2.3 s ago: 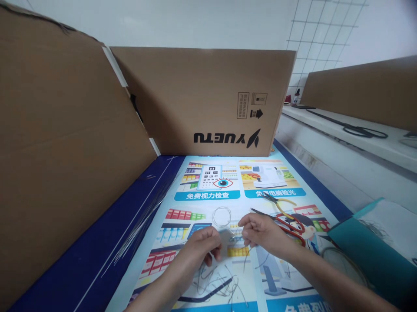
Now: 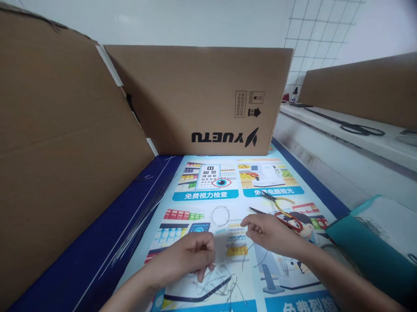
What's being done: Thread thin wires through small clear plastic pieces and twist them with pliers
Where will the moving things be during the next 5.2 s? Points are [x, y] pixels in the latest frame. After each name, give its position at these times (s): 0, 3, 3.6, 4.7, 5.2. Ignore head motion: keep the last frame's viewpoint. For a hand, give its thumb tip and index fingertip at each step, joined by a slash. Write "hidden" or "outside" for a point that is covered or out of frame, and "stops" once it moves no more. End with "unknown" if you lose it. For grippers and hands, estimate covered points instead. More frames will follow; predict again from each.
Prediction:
yellow-handled needle-nose pliers: [274, 200] hidden [252, 185] [248, 207] [248, 248]
left hand: [215, 257]/[212, 264] [204, 228]/[199, 233] [247, 203]/[247, 193] [215, 213]/[213, 213] [214, 215]/[213, 217]

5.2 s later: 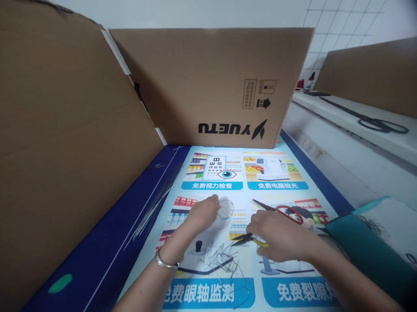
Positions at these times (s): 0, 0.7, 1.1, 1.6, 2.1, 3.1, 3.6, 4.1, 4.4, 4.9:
yellow-handled needle-nose pliers: [249, 238] [228, 253] [224, 261] [227, 263] [224, 260] [226, 272] [214, 293] [210, 294] [225, 262] [258, 201]
left hand: [220, 205]/[218, 207] [215, 205]/[217, 205] [209, 206]/[211, 206] [208, 209]/[209, 212] [208, 203]/[209, 206] [212, 201]/[212, 205] [214, 202]/[214, 206] [215, 202]/[215, 206] [215, 199]/[216, 202] [223, 196]/[224, 202]
right hand: [262, 251]/[257, 241] [244, 256]/[238, 254] [241, 267]/[235, 262] [242, 267]/[238, 264] [236, 273]/[233, 266] [237, 285]/[235, 274] [233, 295]/[229, 290] [229, 292]/[225, 291] [240, 259]/[235, 265] [259, 211]/[255, 204]

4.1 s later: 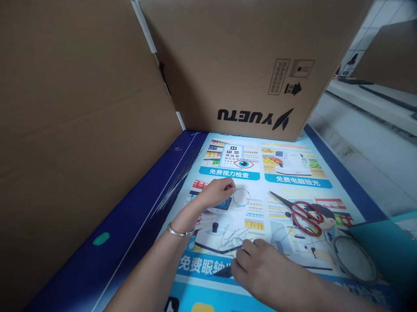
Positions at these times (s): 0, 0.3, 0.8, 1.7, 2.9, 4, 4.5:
yellow-handled needle-nose pliers: [228, 272] [245, 247] [281, 193] [277, 188] [275, 188] [272, 192] [273, 192]
left hand: [234, 189]/[234, 193] [235, 186]/[236, 190] [244, 184]/[243, 190] [246, 183]/[244, 191] [250, 184]/[252, 182] [244, 180]/[244, 179] [245, 182]/[247, 184]
right hand: [246, 274]/[242, 272] [261, 247]/[255, 251] [281, 204]/[276, 196] [280, 194]/[276, 184] [279, 192]/[276, 184] [276, 198]/[271, 190] [275, 198]/[271, 188]

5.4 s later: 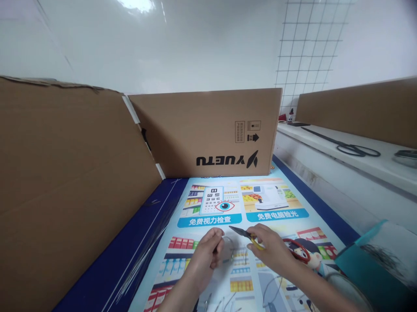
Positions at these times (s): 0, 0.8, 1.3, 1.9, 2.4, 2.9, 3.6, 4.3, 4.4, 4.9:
yellow-handled needle-nose pliers: [250, 237] [245, 244] [252, 231] [262, 247] [253, 244] [250, 247] [252, 238] [244, 248] [246, 242] [251, 239]
small coiled wire ring: [225, 250] [235, 252] [238, 251] [225, 248] [225, 248] [225, 248] [229, 249] [230, 255] [228, 252] [228, 248]
short bent thin wire: [228, 229] [237, 241] [243, 250] [239, 250] [239, 250] [237, 248] [232, 236] [230, 235] stops
left hand: [221, 230]/[222, 238] [229, 234]/[241, 244] [229, 236]/[236, 245] [211, 227]/[212, 231] [210, 227]/[214, 231] [212, 228]/[215, 231] [222, 231]/[227, 239] [228, 235]/[227, 247] [223, 231]/[223, 243] [221, 231]/[223, 242]
right hand: [252, 245]/[247, 234] [243, 260]/[243, 250] [249, 246]/[249, 237] [274, 254]/[268, 250] [266, 249]/[260, 249] [268, 250]/[258, 251] [261, 240]/[252, 237] [257, 245]/[250, 246] [258, 243]/[250, 240] [254, 250]/[248, 238]

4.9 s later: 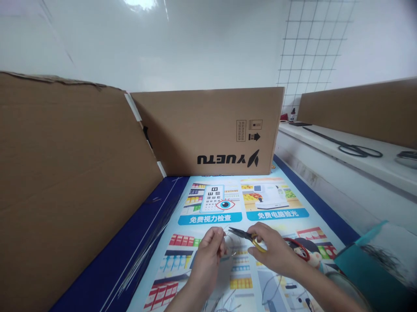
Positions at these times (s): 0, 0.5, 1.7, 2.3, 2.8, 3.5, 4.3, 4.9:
yellow-handled needle-nose pliers: [251, 237] [251, 238] [256, 238] [259, 235] [259, 235] [261, 235] [253, 236] [251, 239]
short bent thin wire: [228, 231] [228, 230] hidden [239, 238] [239, 238] [240, 239] [232, 230] hidden
left hand: [221, 229]/[223, 240] [221, 229]/[224, 238] [231, 235]/[233, 235] [232, 240]/[238, 239] [229, 236]/[233, 235] [233, 240]/[238, 243] [227, 232]/[229, 239] [229, 232]/[230, 243]
right hand: [254, 248]/[249, 236] [252, 249]/[249, 240] [269, 244]/[255, 239] [268, 240]/[256, 233] [270, 241]/[257, 233] [266, 240]/[259, 236] [255, 245]/[251, 237] [256, 247]/[248, 237]

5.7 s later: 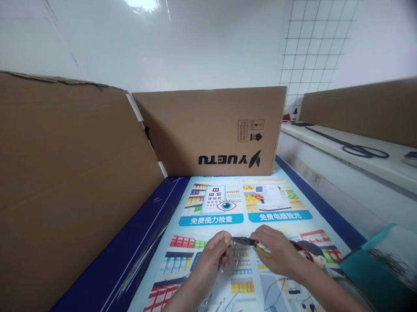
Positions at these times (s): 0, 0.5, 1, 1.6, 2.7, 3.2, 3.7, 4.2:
short bent thin wire: hidden [235, 239] [237, 234] [236, 235] [235, 233] [234, 232] [233, 232] [230, 231]

